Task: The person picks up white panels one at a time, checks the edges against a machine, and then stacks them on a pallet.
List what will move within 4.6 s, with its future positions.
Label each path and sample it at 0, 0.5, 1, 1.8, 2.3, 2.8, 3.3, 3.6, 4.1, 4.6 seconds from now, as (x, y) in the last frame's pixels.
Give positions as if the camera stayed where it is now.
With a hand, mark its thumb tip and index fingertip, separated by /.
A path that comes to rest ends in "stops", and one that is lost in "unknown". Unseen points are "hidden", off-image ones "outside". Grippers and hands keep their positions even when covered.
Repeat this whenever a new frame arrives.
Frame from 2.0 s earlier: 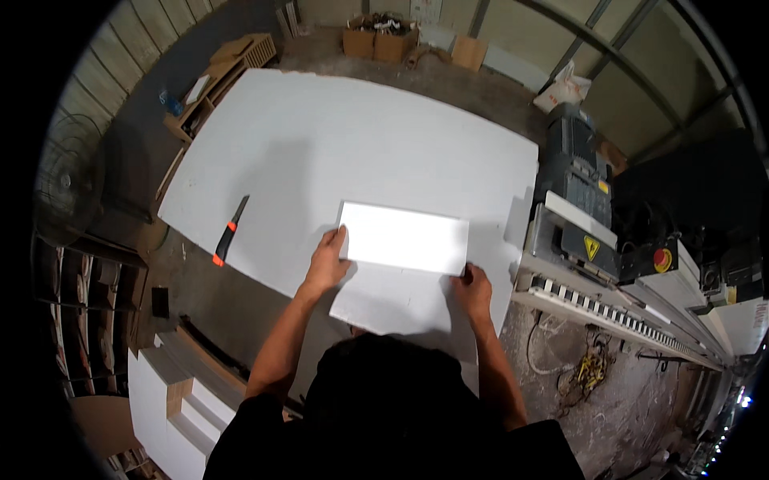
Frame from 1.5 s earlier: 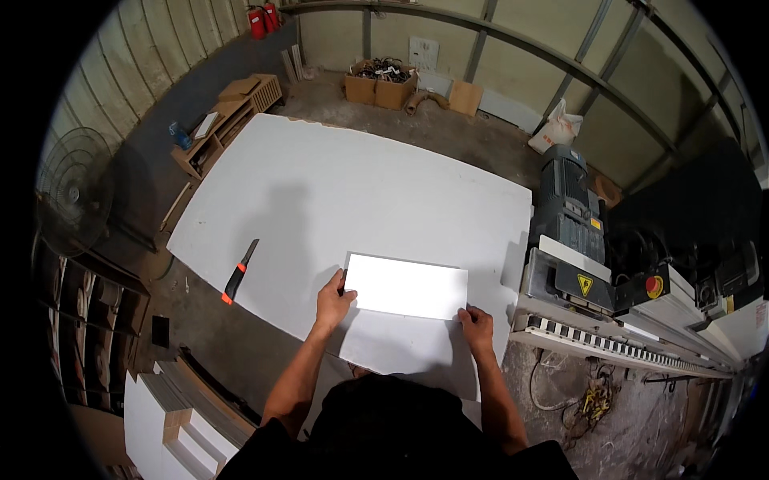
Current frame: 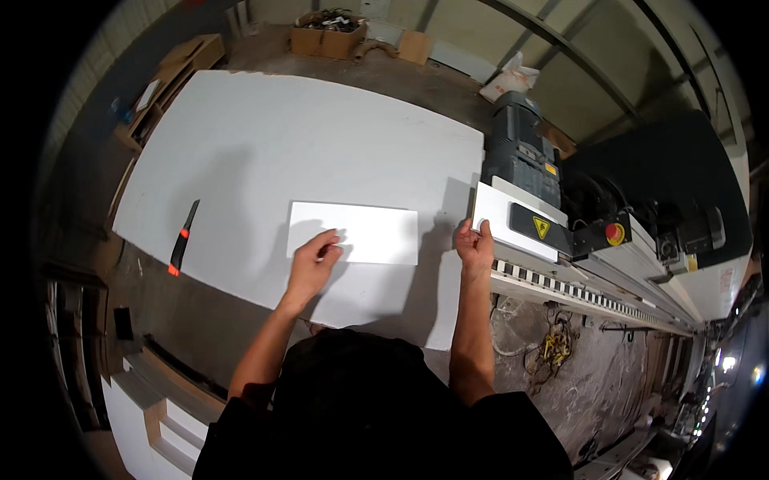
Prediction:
stack of white panels: (353, 233) (353, 233) (358, 260) (355, 238) stops
white rectangular panel: (499, 216) (392, 229) (357, 231) (354, 231) (353, 231) (353, 232) (353, 232) (353, 232) (353, 232) hidden
white rectangular panel: hidden hidden hidden hidden hidden hidden (526, 241) (502, 219) (415, 235) (356, 235)
left hand: (339, 250)/(336, 233) (342, 241)/(339, 215) (304, 258)/(295, 223) (303, 259)/(291, 224) (296, 239)/(293, 225) (284, 241)/(277, 227) (280, 246)/(270, 231) (285, 241)/(275, 220) (365, 247)/(357, 220) (299, 233)/(297, 217)
right hand: (490, 222)/(479, 220) (415, 248)/(408, 247) (412, 270)/(423, 254) (413, 267)/(420, 260) (418, 257)/(424, 253) (439, 254)/(436, 253) (486, 229)/(472, 230) (491, 222)/(476, 220) (385, 265)/(379, 262) (424, 252)/(428, 247)

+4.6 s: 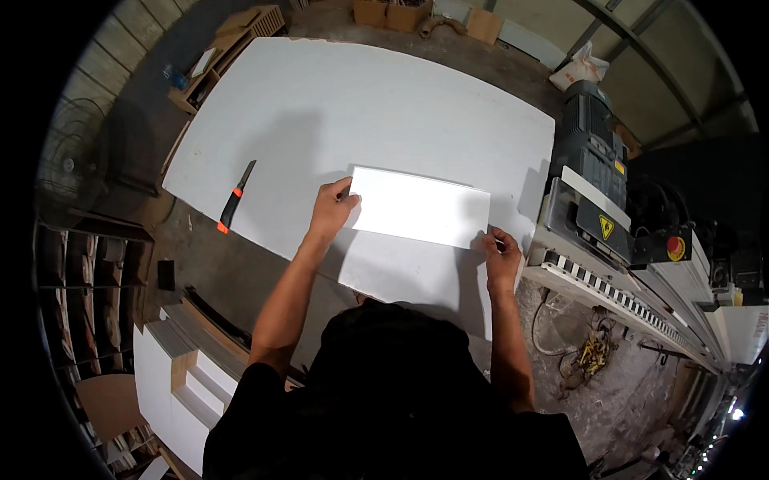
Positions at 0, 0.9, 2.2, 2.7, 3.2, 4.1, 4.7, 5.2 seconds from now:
stack of white panels: (418, 214) (415, 204) (387, 258) (261, 376) (225, 415) (209, 399) (203, 395) (201, 396)
left hand: (359, 199)/(358, 183) (360, 216)/(345, 186) (341, 272)/(310, 244) (262, 402)/(259, 393) (244, 434)/(249, 431) (232, 415)/(242, 412) (223, 411)/(236, 411) (288, 404)/(293, 402)
right hand: (487, 235)/(490, 230) (464, 231)/(491, 207) (460, 236)/(466, 216) (267, 323)/(263, 313) (206, 388)/(208, 382) (201, 377)/(205, 375) (199, 375)/(201, 373) (230, 337)/(232, 336)

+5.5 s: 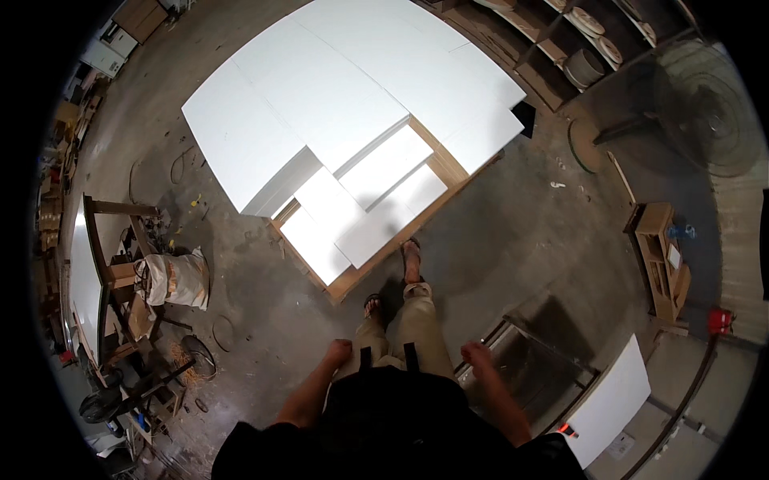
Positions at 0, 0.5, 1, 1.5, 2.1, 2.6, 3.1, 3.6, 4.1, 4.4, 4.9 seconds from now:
left hand: (352, 348)/(354, 345) (344, 359)/(344, 357) (372, 376)/(371, 369) (423, 402)/(422, 400) (437, 390)/(437, 389) (470, 447)/(465, 442) outside outside (494, 479)/outside (495, 479)/outside outside
right hand: (467, 343)/(464, 347) (434, 406)/(431, 405) (434, 468)/(433, 461) outside outside outside outside outside outside outside outside

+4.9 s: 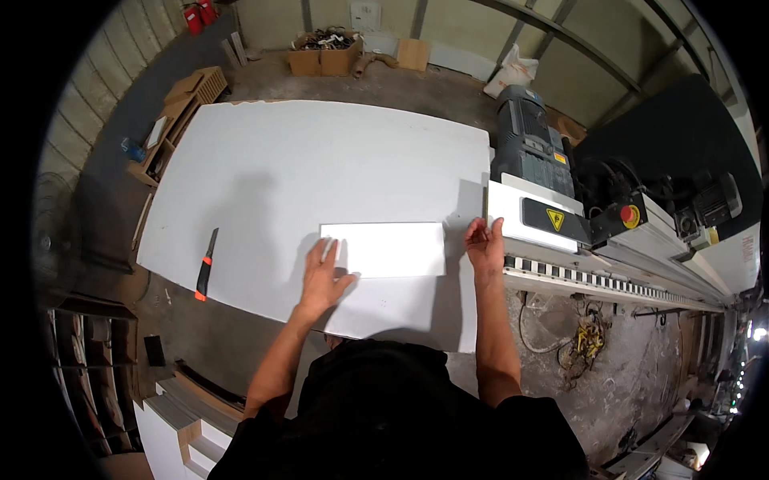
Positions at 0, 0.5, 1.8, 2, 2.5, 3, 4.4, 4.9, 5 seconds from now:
white rectangular panel: (514, 216) (434, 241) (386, 248) (387, 249) (387, 251) (383, 259) stops
left hand: (352, 276)/(334, 243) (390, 259)/(387, 240) (337, 279)/(329, 245) (341, 277)/(329, 244) (334, 262)/(328, 242) (304, 258)/(298, 245) (344, 333)/(345, 335) (339, 342)/(339, 344) (336, 347)/(336, 350)
right hand: (497, 218)/(483, 221) (402, 282)/(396, 284) (444, 278)/(452, 273) (443, 274)/(450, 273) (447, 271)/(449, 277) (447, 294)/(449, 291) (447, 317)/(453, 310) (449, 316)/(453, 310) (453, 317)/(456, 311)

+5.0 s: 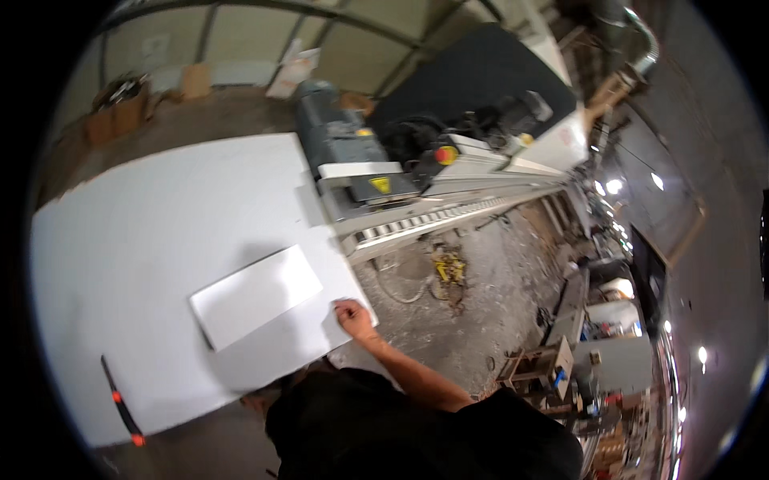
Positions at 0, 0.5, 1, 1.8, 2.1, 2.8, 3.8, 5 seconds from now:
left hand: (265, 403)/(266, 405) (270, 433)/(271, 435) (279, 450)/(281, 453) (195, 377)/(209, 371) (163, 306)/(180, 300) (172, 329)/(153, 324) (179, 240)/(188, 240) (205, 244)/(209, 245)
right hand: (337, 309)/(336, 303) (341, 308)/(339, 302) (342, 306)/(341, 301) (339, 309)/(338, 302) (341, 307)/(339, 300) (340, 311)/(336, 306) (237, 382)/(212, 351) (254, 382)/(232, 354)

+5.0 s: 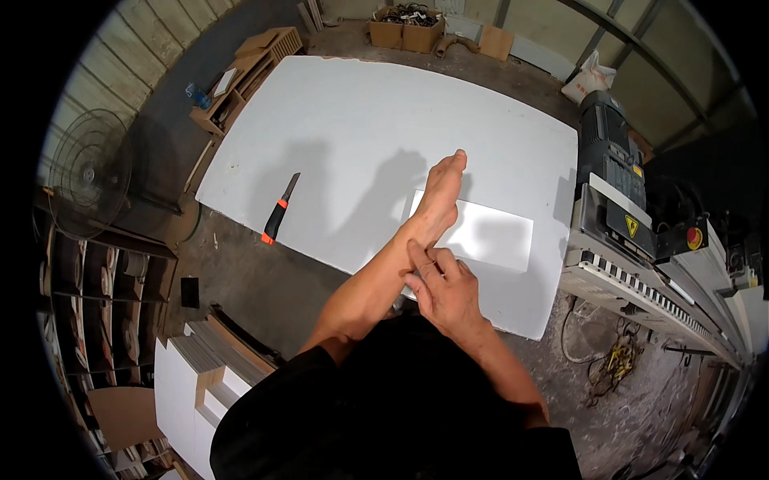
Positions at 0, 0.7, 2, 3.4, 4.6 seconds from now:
white rectangular panel: hidden hidden (600, 210) (472, 229) (464, 227)
left hand: (460, 154)/(461, 162) (460, 180)/(458, 178) (465, 187)/(467, 189) (413, 249)/(410, 211) (401, 226)/(404, 208)
right hand: (410, 277)/(417, 241) (427, 289)/(429, 269) (539, 225)/(535, 221) (514, 274)/(529, 254) (512, 257)/(510, 263)

